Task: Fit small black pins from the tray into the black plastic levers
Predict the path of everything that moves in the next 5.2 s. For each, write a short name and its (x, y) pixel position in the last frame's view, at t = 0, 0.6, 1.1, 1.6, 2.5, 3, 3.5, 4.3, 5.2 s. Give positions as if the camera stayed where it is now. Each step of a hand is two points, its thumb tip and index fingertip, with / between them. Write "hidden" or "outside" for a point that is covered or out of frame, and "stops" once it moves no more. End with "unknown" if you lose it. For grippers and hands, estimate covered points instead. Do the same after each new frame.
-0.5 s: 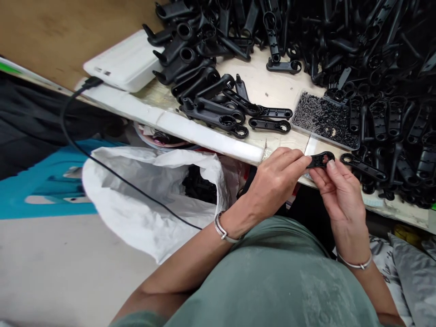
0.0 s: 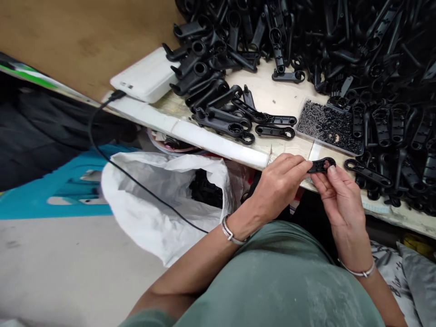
black plastic lever: (318, 166) (302, 158) (300, 156) (307, 161) (310, 158) stops
black plastic lever: (279, 120) (279, 120) (279, 120) (283, 111) (276, 134) stops
black plastic lever: (275, 132) (275, 132) (283, 144) stops
left hand: (312, 172)/(314, 169) (294, 154)/(290, 156) (276, 137)/(279, 144) (282, 113)/(296, 104) (267, 96)/(275, 106) (290, 104)/(292, 115) (337, 164)/(338, 168) (323, 164)/(329, 164) (334, 171)/(335, 167)
right hand: (329, 166)/(330, 166) (322, 172)/(326, 163) (317, 164)/(314, 147) (322, 172)/(321, 158) (328, 171)/(328, 164) (338, 168)/(334, 164) (342, 164)/(336, 172) (337, 131)/(330, 132) (345, 170)/(349, 165)

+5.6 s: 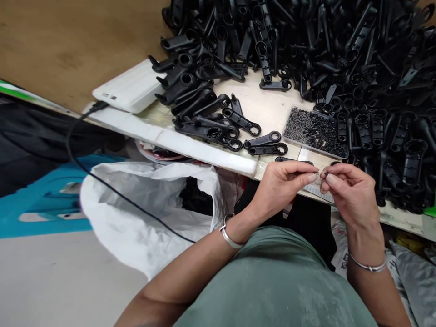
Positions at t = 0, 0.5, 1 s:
small black pin: (325, 174) (317, 176) (312, 188)
left hand: (319, 177)/(320, 172) (318, 179)/(318, 176) (314, 191)/(314, 188)
right hand: (324, 178)/(328, 172) (315, 179)/(317, 177) (314, 190)/(311, 189)

